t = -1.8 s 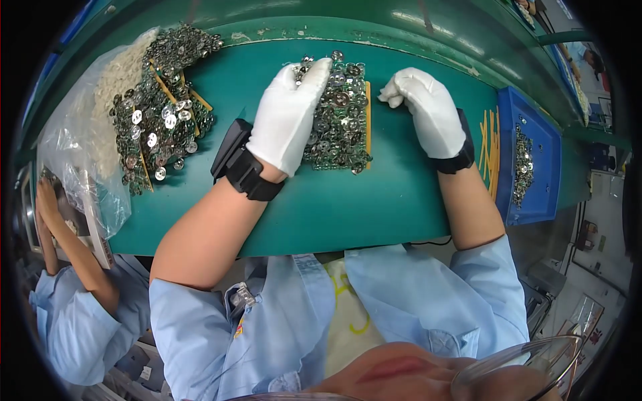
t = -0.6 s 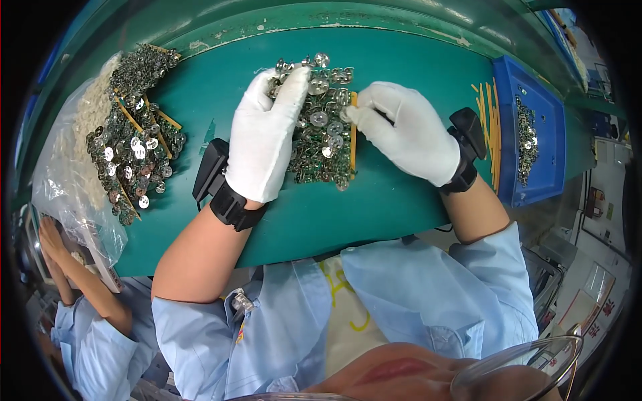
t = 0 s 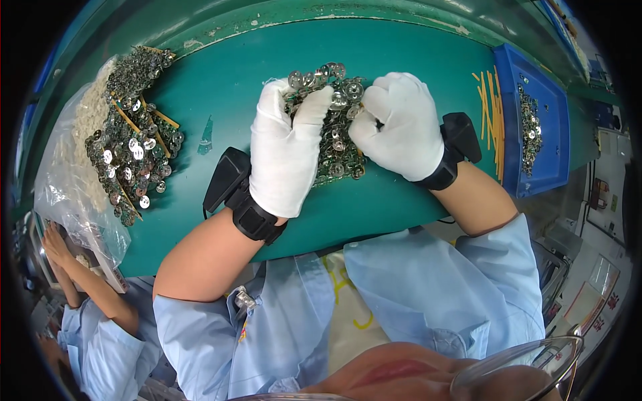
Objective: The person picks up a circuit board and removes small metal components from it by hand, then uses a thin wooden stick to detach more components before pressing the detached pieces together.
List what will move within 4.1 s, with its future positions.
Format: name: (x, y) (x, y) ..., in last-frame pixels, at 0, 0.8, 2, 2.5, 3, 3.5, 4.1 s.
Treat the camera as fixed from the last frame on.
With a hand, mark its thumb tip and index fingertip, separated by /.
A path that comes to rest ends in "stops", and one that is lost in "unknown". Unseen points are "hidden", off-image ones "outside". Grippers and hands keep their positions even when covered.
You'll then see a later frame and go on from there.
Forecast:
green circuit board panel with metal discs: (329, 122) (331, 130) (321, 115) (330, 111) (317, 113) (328, 105) (319, 109)
thin yellow stick: hidden hidden (352, 114) (359, 90) (341, 95) (353, 89) (338, 87)
left hand: (328, 95)/(318, 83) (322, 100)/(311, 90) (306, 80)/(307, 71) (319, 86)/(319, 75) (319, 94)/(310, 69) (327, 97)/(323, 76) (314, 90)/(316, 73)
right hand: (368, 111)/(385, 114) (368, 105)/(382, 112) (356, 121)/(371, 122) (366, 116)/(373, 123) (357, 105)/(360, 106) (364, 113)/(370, 115) (368, 116)/(369, 117)

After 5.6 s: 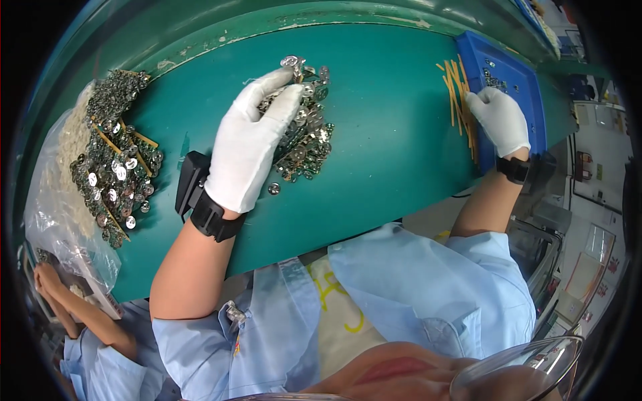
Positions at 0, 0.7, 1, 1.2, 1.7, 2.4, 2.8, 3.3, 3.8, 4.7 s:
green circuit board panel with metal discs: (301, 125) (303, 172) stops
small circuit board section with metal discs: hidden (298, 78) (294, 76) (289, 84) (298, 98) (309, 116) (310, 116) (319, 111) (303, 103) (308, 98)
left hand: (297, 93)/(291, 79) (301, 108)/(290, 110) (300, 111)/(275, 111) (289, 85)/(267, 81) (270, 86)/(281, 87) (310, 116)/(304, 123) (309, 109)/(300, 121) (307, 106)/(303, 111) (292, 91)/(300, 94) (306, 91)/(312, 99)
right hand: (468, 94)/(478, 101) (321, 75)/(316, 59) (318, 68)/(311, 65) (314, 78)/(305, 79) (315, 81)/(312, 100) (308, 95)/(309, 116) (302, 89)/(307, 111) (305, 81)/(317, 76) (315, 62)/(296, 76) (309, 88)/(297, 73)

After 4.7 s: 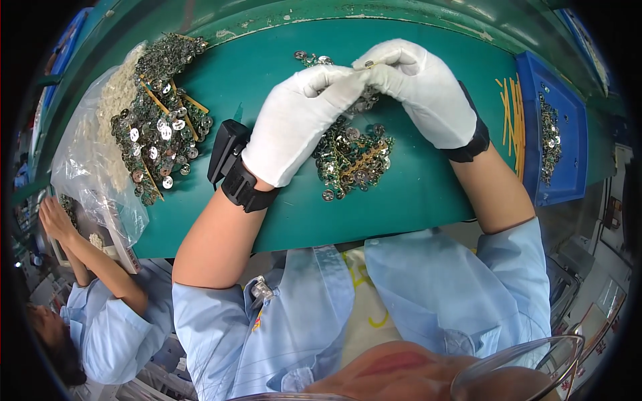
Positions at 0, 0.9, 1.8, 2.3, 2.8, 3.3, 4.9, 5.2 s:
small circuit board section with metal discs: (365, 88) (353, 73) (353, 75) (354, 70) (352, 71) (354, 72) (355, 96) (358, 93)
left hand: (364, 81)/(368, 90) (342, 72)/(351, 59) (334, 66)/(345, 59) (339, 68)/(352, 68) (332, 69)/(343, 65) (336, 76)/(347, 72) (344, 79)/(354, 82) (344, 78)/(352, 83)
right hand: (367, 78)/(356, 62) (386, 52)/(379, 63) (390, 50)/(375, 67) (371, 67)/(375, 64) (374, 83)/(390, 90) (375, 79)/(375, 65) (365, 93)/(366, 93) (365, 81)/(362, 87)

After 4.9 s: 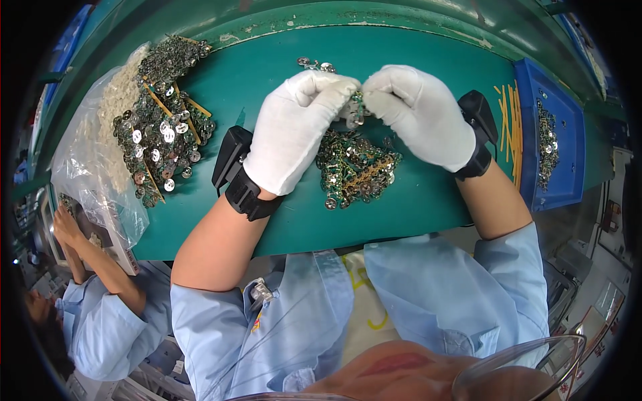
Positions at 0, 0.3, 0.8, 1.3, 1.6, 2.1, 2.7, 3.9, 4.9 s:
small circuit board section with metal discs: (356, 103) (359, 100) (359, 101) (361, 110) (368, 112) (371, 91) (359, 83) (366, 75) (373, 81)
left hand: (346, 86)/(355, 89) (346, 85)/(353, 89) (347, 85)/(351, 90) (352, 90)/(353, 99) (352, 94)/(354, 106) (368, 101)/(361, 83) (331, 88)/(321, 69) (342, 81)/(342, 77) (360, 89)/(368, 89)
right hand: (365, 100)/(366, 100) (366, 88)/(362, 93) (365, 88)/(350, 84) (366, 100)/(361, 97) (365, 87)/(354, 93) (377, 73)/(351, 75) (384, 75)/(369, 60) (381, 75)/(366, 79) (388, 67)/(378, 57)

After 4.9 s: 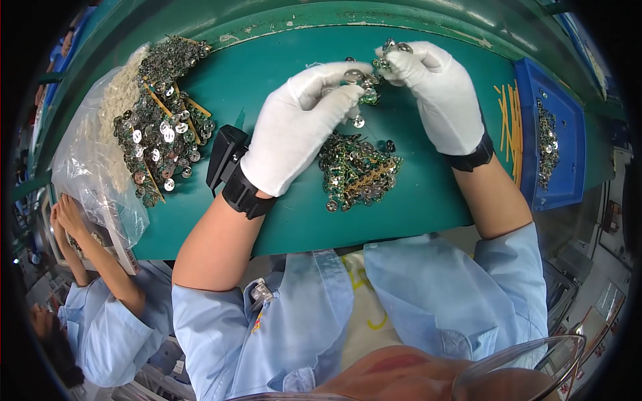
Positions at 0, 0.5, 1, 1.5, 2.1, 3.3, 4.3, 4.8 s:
small circuit board section with metal discs: (369, 80) (360, 83) (358, 84) (357, 87) (363, 93) (365, 103) (370, 90) (364, 90)
left hand: (356, 88)/(365, 88) (365, 95)/(363, 103) (355, 98)/(359, 105) (373, 106)/(367, 101) (370, 111)/(369, 99) (365, 119)/(358, 115) (375, 111)/(374, 100) (372, 109)/(365, 92)
right hand: (384, 66)/(375, 57) (366, 95)/(359, 76) (369, 92)/(361, 90) (371, 87)/(360, 88) (389, 87)/(366, 90) (376, 122)/(348, 84) (383, 99)/(370, 81) (377, 88)/(361, 82)

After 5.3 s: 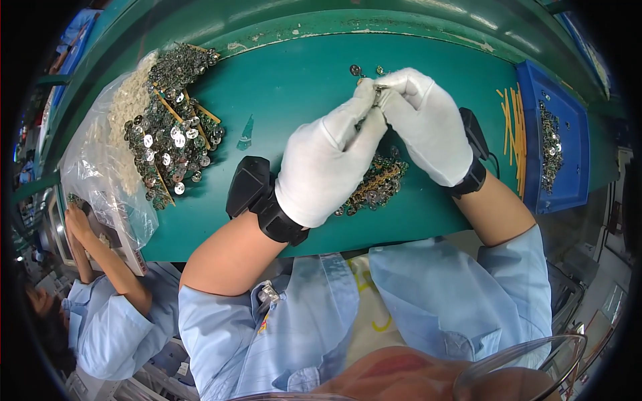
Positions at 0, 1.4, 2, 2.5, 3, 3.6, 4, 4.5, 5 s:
small circuit board section with metal discs: (379, 95) (389, 100) (373, 110) (376, 111) (330, 91) (354, 99) hidden hidden hidden
left hand: (377, 122)/(371, 93) (373, 127)/(372, 90) (371, 118)/(369, 112) (365, 118)/(365, 111) (335, 97)/(336, 90) (346, 109)/(339, 99) (319, 67)/(323, 78) (287, 68)/(328, 84) (314, 66)/(330, 85)
right hand: (378, 99)/(369, 95) (390, 89)/(374, 94) (376, 100)/(363, 97) (373, 112)/(362, 100) (395, 81)/(383, 65) (368, 105)/(358, 83) (376, 82)/(374, 58) (339, 172)/(344, 164) (343, 152)/(343, 141)

